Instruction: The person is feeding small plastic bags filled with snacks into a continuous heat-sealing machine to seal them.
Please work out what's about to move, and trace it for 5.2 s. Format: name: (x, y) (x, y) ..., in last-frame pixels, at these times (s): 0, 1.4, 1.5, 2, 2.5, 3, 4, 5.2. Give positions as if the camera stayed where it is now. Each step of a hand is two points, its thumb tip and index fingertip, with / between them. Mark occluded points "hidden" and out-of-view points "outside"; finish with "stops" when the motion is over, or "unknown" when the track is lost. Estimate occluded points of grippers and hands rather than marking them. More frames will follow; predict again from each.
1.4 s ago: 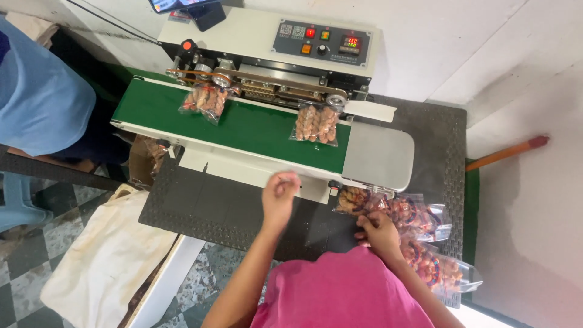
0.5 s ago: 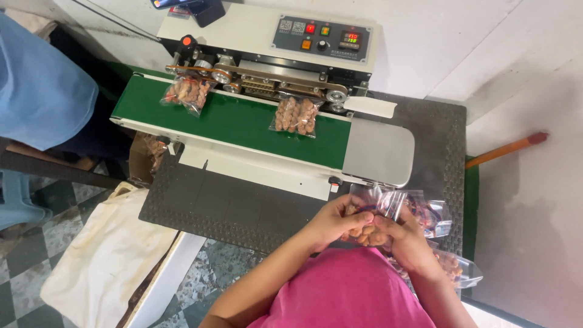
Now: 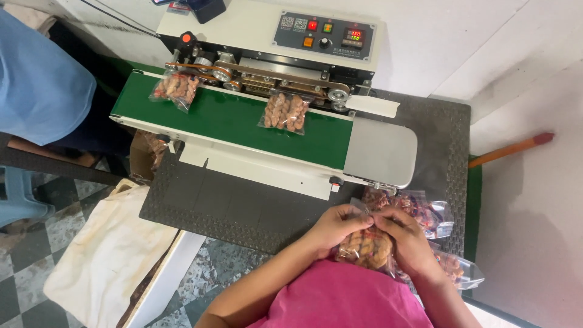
clear bag of twisted snacks: (367, 241) (389, 156) (379, 150) (380, 107) (365, 97) (345, 105) (267, 76) (267, 76)
clear bag of twisted snacks: (451, 268) (451, 268) (451, 268) (451, 268) (451, 268) (451, 268) (407, 245) (380, 222)
left hand: (372, 221)/(367, 223) (348, 157)/(343, 161) (352, 149)/(346, 153) (352, 112)/(349, 116) (338, 103)/(334, 106) (325, 101)/(322, 104) (277, 120)/(280, 120) (375, 235)/(372, 215)
right hand: (377, 219)/(372, 219) (388, 162)/(388, 165) (390, 157)/(392, 159) (395, 117)/(396, 120) (380, 108)/(386, 109) (374, 106)/(384, 110) (403, 266)/(412, 261) (382, 234)/(380, 211)

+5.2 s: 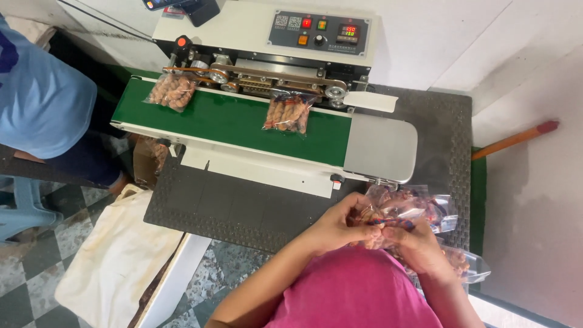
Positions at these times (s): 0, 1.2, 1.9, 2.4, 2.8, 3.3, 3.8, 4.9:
clear bag of twisted snacks: (381, 219) (375, 225) (374, 177) (375, 152) (375, 149) (375, 134) (370, 110) (336, 112)
left hand: (377, 232)/(374, 212) (370, 208)/(365, 208) (347, 153)/(355, 165) (354, 137)/(358, 142) (349, 138)/(349, 143) (351, 136)/(349, 135) (343, 109)/(342, 112) (305, 101)/(308, 106)
right hand: (384, 231)/(382, 207) (377, 218)/(376, 205) (379, 178)/(379, 182) (390, 154)/(388, 161) (385, 156)/(386, 164) (393, 133)/(392, 137) (386, 106)/(390, 105) (378, 106)/(384, 107)

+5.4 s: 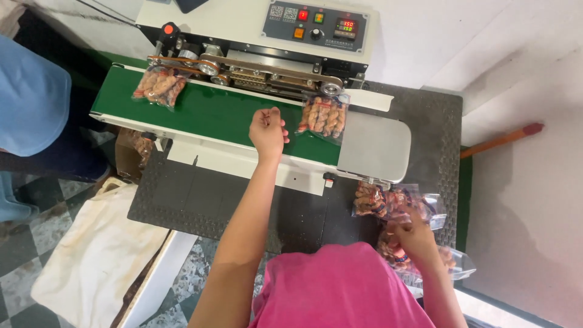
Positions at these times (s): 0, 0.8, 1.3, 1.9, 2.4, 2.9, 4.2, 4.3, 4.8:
clear bag of twisted snacks: (387, 200) (394, 211) (375, 220) (373, 227) (376, 225) (372, 230) (385, 172) (383, 164) (378, 117)
left hand: (274, 109)/(278, 115) (333, 197)/(332, 185) (375, 230)/(366, 211) (376, 231)/(371, 216) (379, 226)/(378, 206) (377, 220)/(366, 221) (357, 160)/(357, 163) (355, 157)/(351, 158) (345, 113)/(340, 116)
right hand: (398, 229)/(399, 209) (393, 225)/(399, 233) (379, 227)/(373, 203) (379, 236)/(373, 221) (385, 221)/(379, 210) (376, 216)/(378, 210) (385, 165)/(390, 169) (384, 158)/(391, 160) (385, 120)/(387, 123)

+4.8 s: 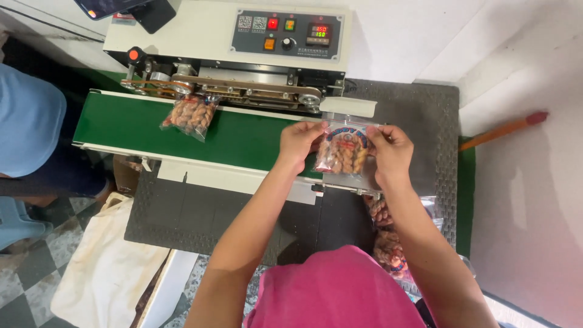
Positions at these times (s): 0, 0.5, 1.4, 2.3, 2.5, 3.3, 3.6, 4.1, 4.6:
clear bag of twisted snacks: (344, 148) (332, 127) (302, 134) (138, 118) stops
clear bag of twisted snacks: (394, 252) (394, 252) hidden (409, 263) (413, 262) (355, 255) (353, 261) (348, 264) (344, 242)
left hand: (327, 124)/(323, 127) (316, 107)/(314, 110) (288, 106)/(287, 108) (249, 136)/(248, 132) (241, 139)/(240, 134) (356, 257)/(357, 233) (355, 250)/(360, 233) (355, 238)/(354, 230) (344, 209)/(342, 210)
right hand: (371, 127)/(374, 131) (360, 108)/(363, 109) (340, 106)/(355, 112) (402, 282)/(411, 271) (399, 270)/(403, 278) (363, 266)/(362, 233) (361, 268)/(358, 271) (359, 236)/(356, 232) (360, 214)/(362, 214)

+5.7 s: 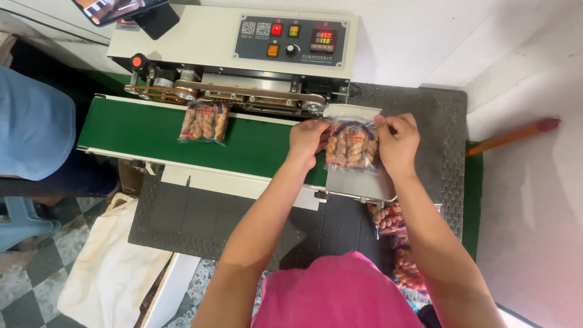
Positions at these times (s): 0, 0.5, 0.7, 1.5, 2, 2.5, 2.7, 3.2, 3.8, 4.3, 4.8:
clear bag of twisted snacks: (352, 141) (334, 136) (329, 135) (308, 134) (163, 127) stops
clear bag of twisted snacks: (407, 266) (407, 266) (407, 266) (407, 266) (407, 266) (430, 272) (428, 272) (376, 266) (356, 252) (350, 272) (348, 280)
left hand: (329, 122)/(328, 123) (316, 116)/(314, 117) (310, 116)/(310, 117) (293, 111)/(291, 113) (253, 136)/(256, 138) (246, 139)/(249, 141) (276, 177)/(274, 173) (370, 289)/(379, 259) (365, 259)/(359, 235) (360, 251)/(354, 243) (361, 259)/(353, 254)
right hand: (379, 119)/(383, 124) (363, 116)/(366, 117) (357, 112)/(361, 112) (342, 109)/(354, 114) (407, 221)/(412, 214) (428, 286)/(436, 288) (430, 289)/(434, 290) (387, 284)/(400, 277) (366, 260)/(378, 241) (366, 246)/(363, 233) (360, 258)/(359, 260)

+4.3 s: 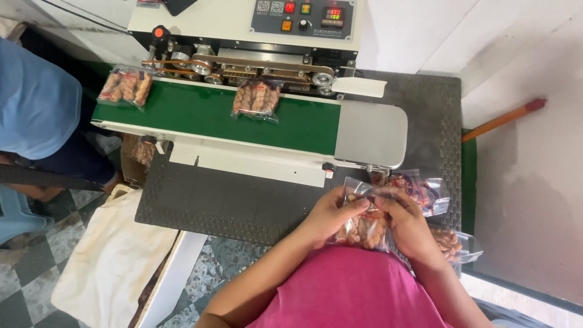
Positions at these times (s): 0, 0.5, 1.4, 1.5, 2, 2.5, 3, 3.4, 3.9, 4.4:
clear bag of twisted snacks: (364, 219) (362, 228) (359, 206) (364, 200) (361, 207) (360, 198) (359, 143) (358, 116) (345, 110) (330, 107)
left hand: (372, 201)/(365, 199) (374, 208)/(365, 207) (349, 177)/(353, 180) (359, 180)/(362, 177) (363, 188)/(360, 190) (348, 172)/(358, 177) (345, 125)/(344, 127) (340, 99)/(338, 101) (326, 92)/(324, 94) (313, 90)/(311, 93)
right hand: (377, 199)/(374, 189) (371, 214)/(370, 216) (391, 200)/(379, 186) (390, 182)/(382, 182) (375, 200)/(371, 186) (386, 193)/(376, 183) (382, 126)/(387, 128) (376, 97)/(382, 99) (370, 92)/(373, 90) (357, 90)/(361, 88)

